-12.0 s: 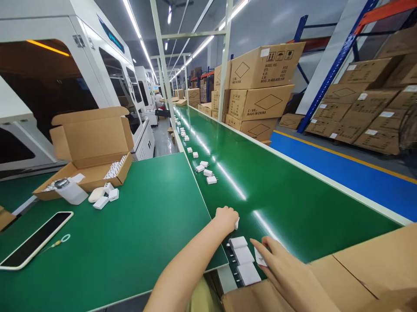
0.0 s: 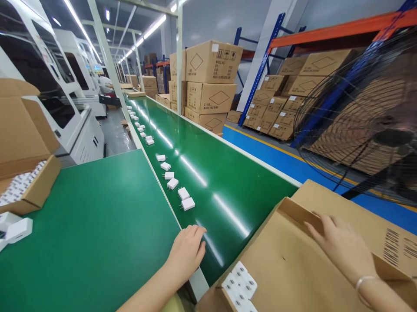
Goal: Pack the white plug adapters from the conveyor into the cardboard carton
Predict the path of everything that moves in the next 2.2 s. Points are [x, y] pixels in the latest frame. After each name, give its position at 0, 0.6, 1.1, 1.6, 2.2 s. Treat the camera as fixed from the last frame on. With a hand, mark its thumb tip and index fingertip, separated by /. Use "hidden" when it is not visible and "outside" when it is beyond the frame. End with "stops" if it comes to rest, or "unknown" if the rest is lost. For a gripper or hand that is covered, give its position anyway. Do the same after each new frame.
open shallow cardboard carton: [300, 269] [289, 251] [278, 232] stops
white plug adapter: [188, 204] [188, 204] [188, 204] [187, 215] [198, 208]
white plug adapter: [173, 184] [173, 184] [173, 184] [173, 184] [177, 196]
left hand: [200, 241]/[206, 235] [197, 237]/[205, 239] [185, 227]/[197, 224] [183, 207]/[187, 207] [182, 199]/[185, 192]

